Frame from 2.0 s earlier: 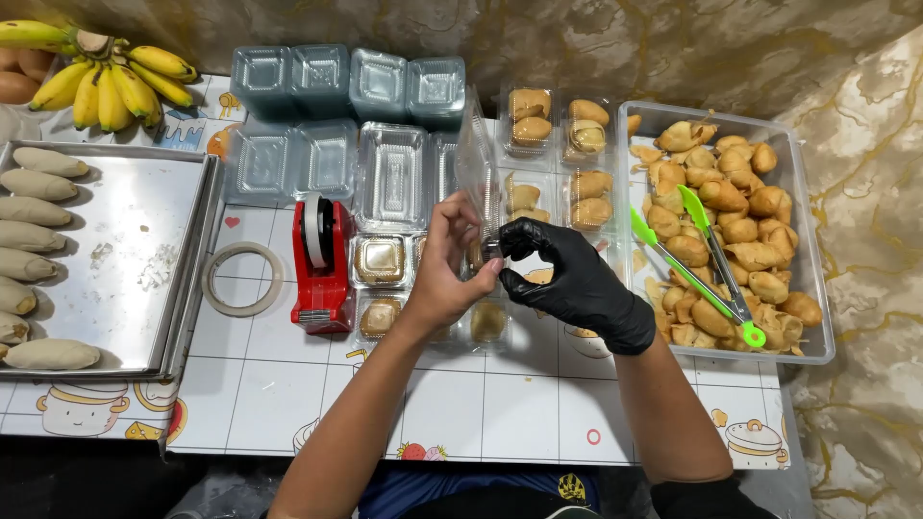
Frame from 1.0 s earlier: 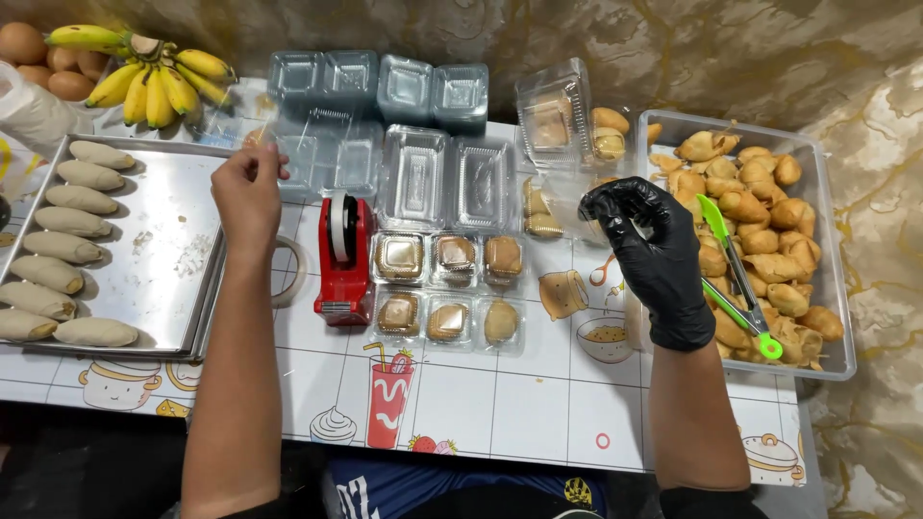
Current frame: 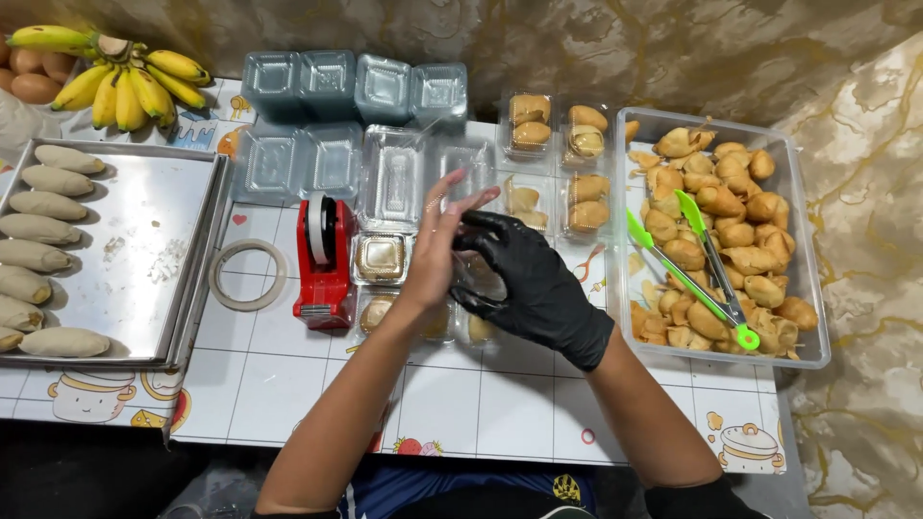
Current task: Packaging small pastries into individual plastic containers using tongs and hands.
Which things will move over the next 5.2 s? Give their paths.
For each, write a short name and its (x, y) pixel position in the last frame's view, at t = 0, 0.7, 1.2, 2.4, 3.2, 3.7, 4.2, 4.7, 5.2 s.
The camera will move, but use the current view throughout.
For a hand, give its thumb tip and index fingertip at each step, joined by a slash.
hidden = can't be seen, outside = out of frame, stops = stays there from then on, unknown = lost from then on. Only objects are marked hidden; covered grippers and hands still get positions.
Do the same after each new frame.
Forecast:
clear plastic clamshell container: (469, 216) (465, 239) (481, 235) (483, 230) (467, 231) (497, 240) (499, 242) (494, 243) (480, 233)
green-tipped tongs: (695, 270) (695, 270) (690, 261) (707, 237) (762, 256) (614, 289) (578, 289) (578, 290) (585, 292)
oblong golden pastry: hidden hidden hidden (662, 217) (706, 235) (543, 273) (526, 258) (518, 259) (496, 263)
left hand: (461, 204)/(469, 172) (440, 224)/(469, 216) (464, 238)/(481, 243) (478, 248)/(487, 237) (464, 240)/(481, 215) (476, 252)/(504, 233) (486, 259)/(509, 233) (478, 255)/(506, 229) (465, 245)/(495, 221)
right hand: (459, 291)/(458, 236) (457, 323)/(453, 289) (672, 280)/(712, 236) (691, 254)/(715, 223) (777, 291)/(765, 251) (644, 319)/(633, 277) (596, 330)/(607, 272) (610, 326)/(601, 267) (615, 332)/(617, 275)

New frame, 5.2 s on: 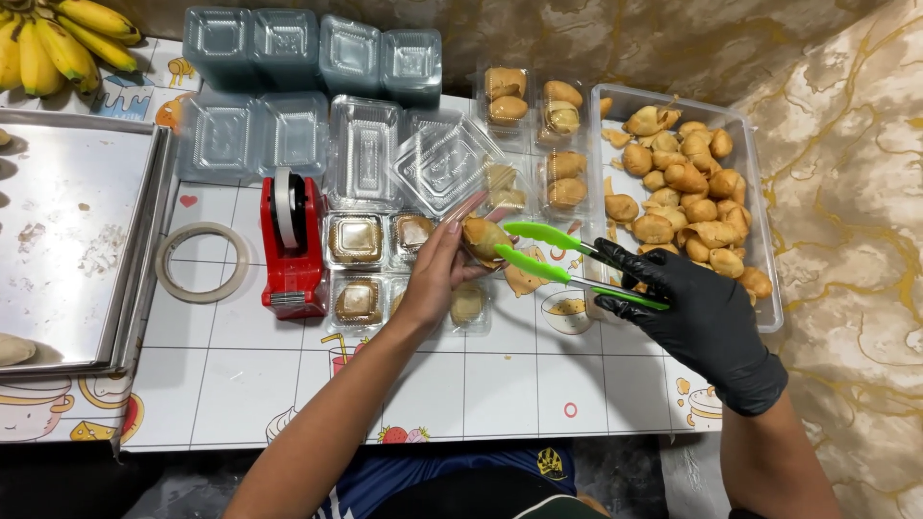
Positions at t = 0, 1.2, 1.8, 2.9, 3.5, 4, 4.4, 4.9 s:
clear plastic clamshell container: (467, 209) (471, 207) (470, 210) (484, 215) (495, 222) (509, 257) (506, 242) (544, 255)
green-tipped tongs: (584, 264) (680, 223) (685, 219) (700, 217) (671, 230) (674, 250) stops
oblong golden pastry: (485, 239) (485, 239) (486, 241) (485, 242) (489, 250) (493, 263) (497, 225) (547, 239)
golden fried pastry: hidden hidden (651, 213) (510, 225) (518, 240) (526, 264) (514, 254) (537, 274)
left hand: (453, 222)/(481, 196) (453, 219)/(481, 196) (457, 223)/(484, 198) (453, 222)/(480, 199) (458, 223)/(492, 202) (459, 222)/(503, 223) (483, 243)/(480, 211) (467, 262)/(467, 231)
right hand: (607, 304)/(608, 247) (680, 249)/(709, 230) (704, 251)/(706, 216) (678, 245)/(732, 195) (652, 242)/(676, 213) (607, 207)/(540, 213) (533, 258)/(538, 221) (537, 256)/(540, 218)

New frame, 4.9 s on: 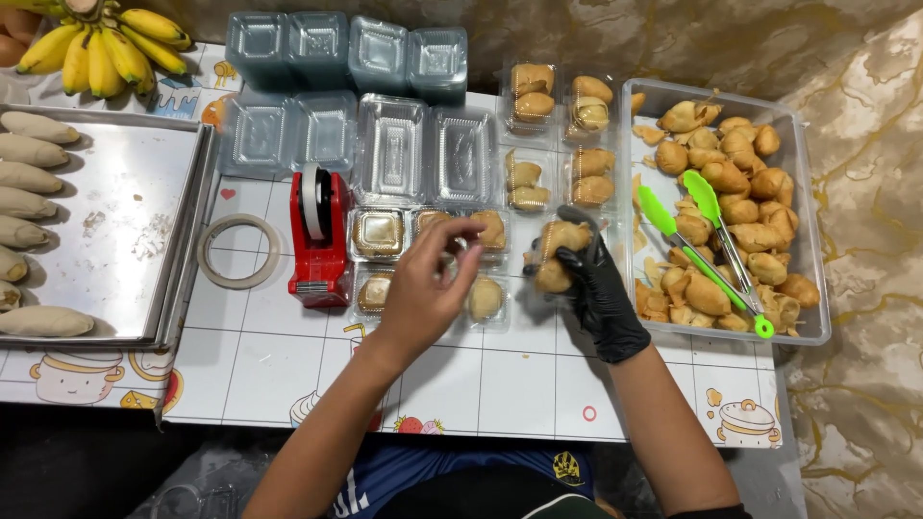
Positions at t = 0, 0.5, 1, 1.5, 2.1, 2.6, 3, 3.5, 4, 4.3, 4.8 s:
clear plastic clamshell container: (561, 254) (571, 244) (573, 246) (568, 251) (540, 267) (534, 266) (540, 264) (540, 252) stops
oblong golden pastry: (565, 238) (575, 229) (577, 231) (573, 235) (541, 250) (534, 250) (542, 247) stops
golden fried pastry: (554, 272) (562, 263) (562, 267) (560, 272) (534, 287) (528, 287) (531, 284) (540, 269) stops
left hand: (477, 257)/(479, 227) (283, 280)/(302, 277) (300, 316)/(302, 321) (300, 310)/(292, 319) (445, 234)/(447, 220) (488, 267)/(504, 213) (509, 272)/(500, 217) (512, 265)/(508, 261) (507, 264)/(509, 260) stops
right hand: (553, 255)/(559, 216) (575, 243)/(576, 220) (573, 245)/(578, 220) (569, 248)/(571, 218) (534, 270)/(545, 218) (528, 269)/(538, 220) (530, 270)/(549, 214) (513, 283)/(575, 203) stops

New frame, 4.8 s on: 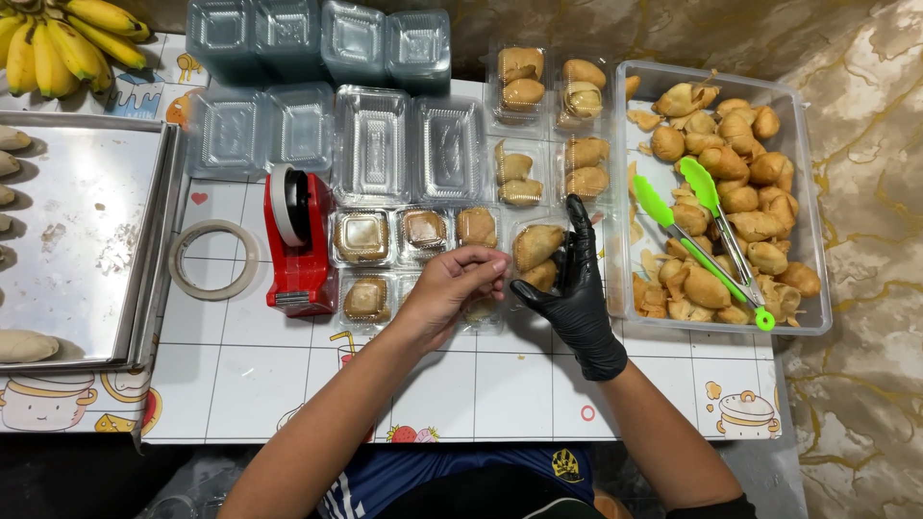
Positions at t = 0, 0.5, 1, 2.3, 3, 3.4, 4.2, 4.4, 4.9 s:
clear plastic clamshell container: (539, 257) (540, 257) (538, 259) (528, 211) (517, 191) (520, 160) stops
oblong golden pastry: (538, 244) (538, 244) (537, 247) (526, 195) (516, 178) (520, 145) stops
golden fried pastry: (541, 274) (543, 274) (540, 277) (529, 226) (520, 208) (520, 175) stops
left hand: (499, 265)/(507, 260) (499, 263)/(505, 264) (503, 269)/(500, 267) (501, 268)/(506, 276) (503, 270)/(508, 272) (507, 274)/(515, 275) (501, 267)/(472, 286) (434, 239)/(414, 260) (241, 180)/(252, 149)
right hand: (510, 290)/(571, 203) (513, 285)/(574, 202) (507, 290)/(574, 202) (548, 240)/(539, 226) (553, 237)/(546, 204) (561, 242)/(549, 212) (568, 232)/(556, 222) (567, 235)/(547, 221) (589, 234)/(574, 220)

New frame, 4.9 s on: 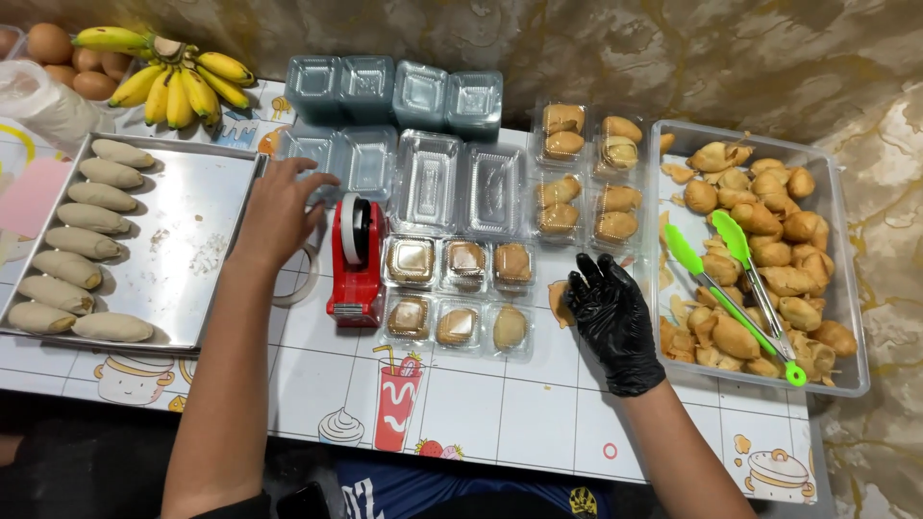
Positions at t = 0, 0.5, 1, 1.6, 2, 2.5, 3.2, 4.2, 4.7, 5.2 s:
clear plastic clamshell container: (337, 159) (337, 159) (337, 159) (337, 159) (335, 158) (332, 140) (558, 251) (605, 288) (599, 300) (573, 303)
left hand: (320, 208)/(332, 183) (331, 208)/(339, 195) (337, 211)/(338, 196) (334, 210)/(337, 199) (332, 188)/(330, 183) (316, 152)/(309, 156) (539, 276)/(528, 267) (564, 318)/(563, 317) (503, 263)/(513, 227) (542, 282)/(556, 281)
right hand: (619, 276)/(605, 263) (611, 276)/(598, 264) (610, 278)/(599, 263) (608, 277)/(598, 263) (608, 277)/(598, 262) (609, 278)/(599, 263) (601, 303)/(596, 306) (677, 284)/(582, 271) (594, 286)/(585, 262) (595, 309)/(593, 281)

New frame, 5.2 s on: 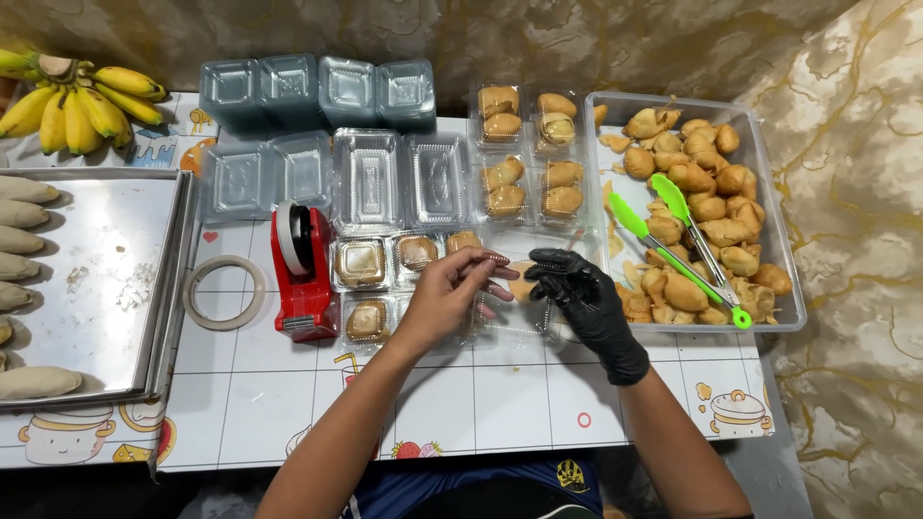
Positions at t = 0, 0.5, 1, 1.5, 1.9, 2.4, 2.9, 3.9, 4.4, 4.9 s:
clear plastic clamshell container: (526, 281) (500, 250) (499, 246) (499, 246) (499, 243) (496, 240) (495, 230) (473, 232) stops
green-tipped tongs: (681, 251) (678, 246) (676, 238) (676, 200) (668, 200) (676, 223) (656, 199) (585, 261) (584, 268) (598, 254)
round golden pastry: (639, 163) (639, 163) (639, 163) (639, 163) (630, 168) (604, 171) (607, 169) (520, 234) (505, 224) (504, 222)
left hand: (491, 264)/(506, 261) (464, 248)/(482, 241) (462, 246)/(479, 234) (460, 244)/(477, 231) (459, 244)/(476, 229) (465, 244)/(468, 222) (474, 253)/(491, 233) (468, 251)/(485, 223) (465, 248)/(473, 218) (466, 249)/(474, 216)
right hand: (548, 283)/(543, 256) (663, 269)/(700, 237) (662, 259)/(698, 235) (658, 219)/(691, 192) (659, 222)/(685, 198) (658, 244)/(685, 210) (643, 218)/(666, 203) (607, 291)/(608, 253) (602, 306)/(600, 249) (615, 284)/(613, 247)

